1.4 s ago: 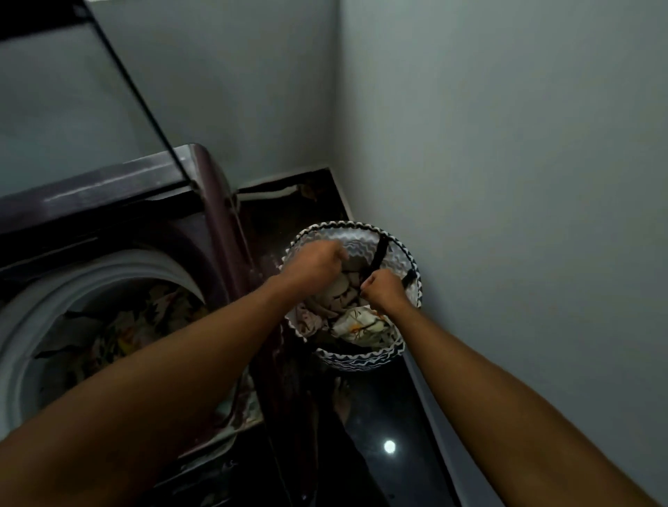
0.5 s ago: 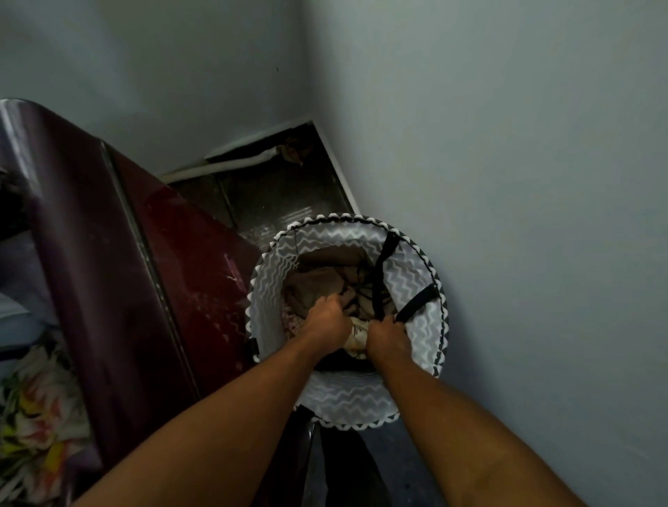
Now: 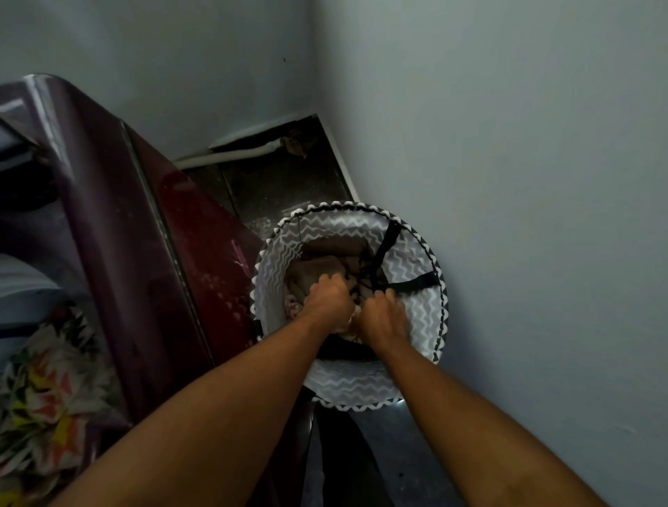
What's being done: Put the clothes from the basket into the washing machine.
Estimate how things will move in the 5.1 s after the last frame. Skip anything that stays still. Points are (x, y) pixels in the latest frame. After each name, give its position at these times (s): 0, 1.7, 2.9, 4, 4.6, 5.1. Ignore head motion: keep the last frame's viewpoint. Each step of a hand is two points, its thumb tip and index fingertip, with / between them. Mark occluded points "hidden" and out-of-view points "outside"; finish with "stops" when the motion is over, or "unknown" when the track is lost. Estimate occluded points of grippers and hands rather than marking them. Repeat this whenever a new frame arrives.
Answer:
large tan garment: (326, 274) (365, 343) outside (80, 441) (58, 419) (22, 440)
left hand: (348, 300)/(337, 285) (359, 292)/(342, 275) outside outside/(69, 446) outside outside
right hand: (355, 312)/(365, 308) (351, 270)/(350, 277) unknown

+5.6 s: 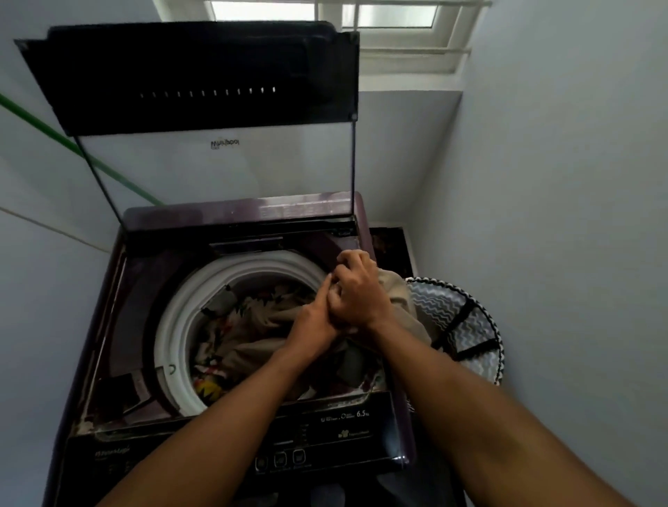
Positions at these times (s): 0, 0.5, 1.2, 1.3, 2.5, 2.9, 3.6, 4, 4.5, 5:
large tan garment: (324, 319) (357, 312) (324, 281) (318, 287) (354, 326) (352, 327) (353, 328) (337, 315) (324, 293) (351, 300)
left hand: (356, 331)/(336, 278) (347, 311)/(347, 308) (302, 278)/(299, 294) (289, 286)/(288, 297) (379, 329)/(387, 268) (379, 328)/(387, 269) (378, 328)/(386, 270) (356, 289)/(355, 269) (247, 284)/(254, 257) (291, 305)/(297, 288)
right hand: (338, 286)/(339, 277) (382, 297)/(379, 310) (326, 222)/(328, 246) (313, 230)/(310, 249) (363, 291)/(379, 282) (362, 287)/(381, 281) (357, 286)/(373, 276) (362, 272)/(371, 271) (244, 272)/(250, 271) (295, 283)/(303, 284)

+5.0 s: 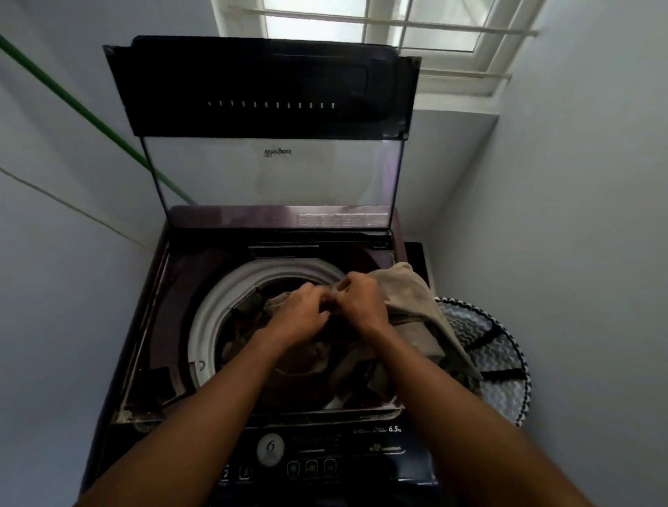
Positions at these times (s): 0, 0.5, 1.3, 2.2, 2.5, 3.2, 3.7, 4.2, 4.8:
large tan garment: (386, 314) (351, 315) (329, 319) (382, 315) (367, 306) (354, 302) (319, 309) (292, 319) (276, 308)
left hand: (327, 313)/(332, 297) (416, 325)/(416, 273) (412, 314)/(404, 259) (308, 324)/(314, 297) (394, 330)/(400, 286) (401, 332)/(418, 280) (360, 322)/(362, 285) (257, 357)/(265, 343) (347, 300)/(357, 285)
right hand: (333, 292)/(340, 293) (393, 294)/(427, 286) (401, 294)/(411, 286) (315, 309)/(324, 308) (383, 309)/(427, 282) (395, 283)/(412, 289) (367, 288)/(371, 282) (258, 354)/(266, 336) (356, 299)/(355, 298)

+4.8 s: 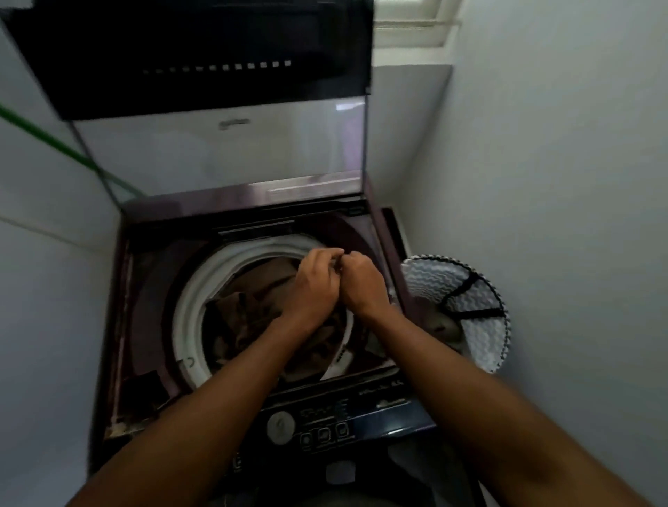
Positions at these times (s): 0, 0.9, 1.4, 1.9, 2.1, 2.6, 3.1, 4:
smaller tan garment: (438, 322) (438, 322) (425, 331) (456, 313) (476, 293) (483, 263) (404, 238) (373, 264)
left hand: (331, 270)/(339, 254) (454, 302)/(452, 296) (442, 316)/(438, 309) (443, 316)/(449, 276) (459, 305)/(463, 275) (475, 247)/(482, 234) (400, 220)/(409, 171) (342, 291)/(329, 240)
right hand: (339, 268)/(338, 267) (455, 316)/(453, 323) (439, 325)/(440, 319) (456, 294)/(448, 298) (472, 275)/(480, 276) (495, 232)/(455, 244) (405, 206)/(376, 212) (344, 263)/(353, 251)

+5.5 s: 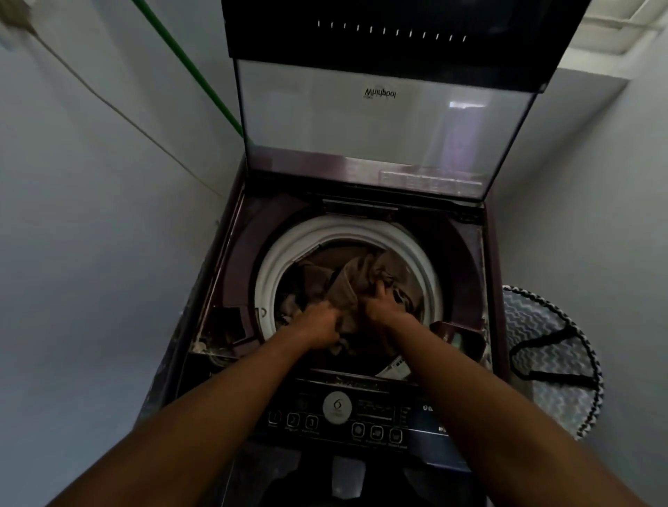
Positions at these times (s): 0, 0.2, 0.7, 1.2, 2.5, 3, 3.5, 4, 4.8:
pink striped garment: (567, 379) (567, 379) (567, 379) (567, 379) hidden (515, 356) (591, 328) (563, 277) (376, 300)
left hand: (340, 336)/(341, 323) (346, 295)/(347, 280) (412, 270)/(418, 256) (543, 299)/(557, 294) unknown
right hand: (356, 309)/(355, 293) (367, 298)/(370, 286) (428, 260)/(432, 260) (561, 323)/(559, 320) unknown

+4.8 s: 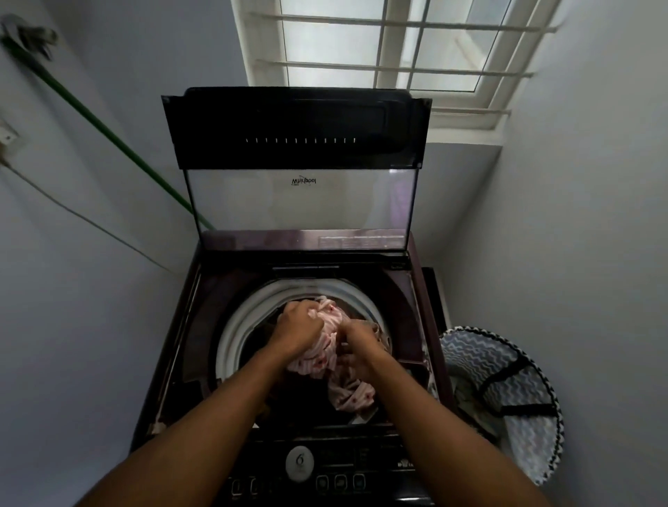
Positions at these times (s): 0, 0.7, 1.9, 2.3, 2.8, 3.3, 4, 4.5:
pink striped garment: (329, 350) (312, 338) (294, 336) stops
white cloth with orange print: (472, 447) (472, 447) (472, 447) (472, 447) (472, 447) (472, 447) (454, 432) (498, 412)
left hand: (320, 321)/(319, 308) (290, 363)/(293, 339) (430, 299)/(443, 288) (489, 361)/(501, 367) (482, 389)/(480, 389) (470, 396)/(466, 393) (467, 397)/(466, 395) (491, 418)/(490, 397)
right hand: (336, 335)/(329, 336) (286, 366)/(298, 326) (431, 305)/(436, 298) (483, 380)/(484, 384) (473, 424)/(475, 430) (468, 431)/(471, 435) (478, 431)/(474, 435) (505, 400)/(500, 402)

